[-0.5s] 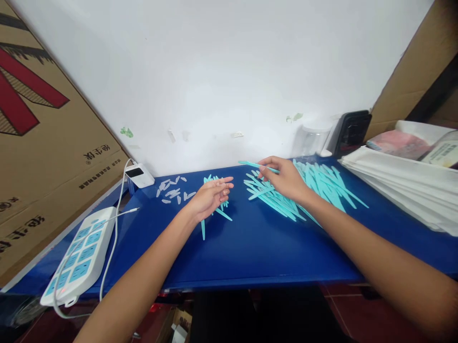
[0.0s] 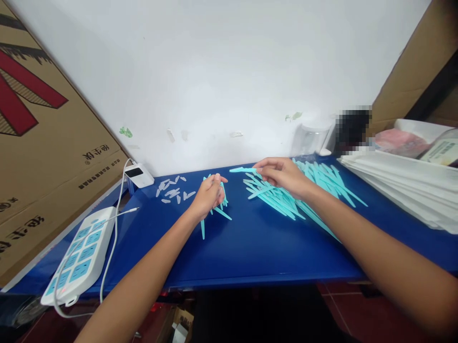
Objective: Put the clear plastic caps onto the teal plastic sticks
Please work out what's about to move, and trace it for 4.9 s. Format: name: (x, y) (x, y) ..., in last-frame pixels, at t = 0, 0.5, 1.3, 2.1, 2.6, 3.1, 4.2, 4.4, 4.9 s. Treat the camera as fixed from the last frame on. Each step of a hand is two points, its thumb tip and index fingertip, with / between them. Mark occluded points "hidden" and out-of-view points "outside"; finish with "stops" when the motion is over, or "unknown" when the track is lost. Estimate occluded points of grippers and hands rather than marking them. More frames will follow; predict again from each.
teal plastic stick: (252, 171) (248, 183) (247, 188) (247, 180) (246, 182) (270, 171) hidden hidden hidden
teal plastic stick: (203, 228) (203, 228) (203, 228) (203, 228) (203, 228) (203, 228) (203, 228) (199, 225) (222, 199)
left hand: (222, 172)/(227, 182) (226, 175)/(227, 182) (230, 178)/(228, 183) (223, 170)/(221, 190) (222, 172)/(218, 193) (212, 180)/(214, 173) (195, 171)/(200, 167) (201, 169)/(201, 165) (204, 167)/(205, 165)
right hand: (256, 170)/(254, 171) (251, 184)/(245, 183) (249, 190)/(242, 188) (249, 182)/(243, 180) (247, 184)/(241, 181) (275, 171)/(271, 169) (209, 217)/(214, 218) (196, 220)/(208, 218) (221, 209)/(225, 206)

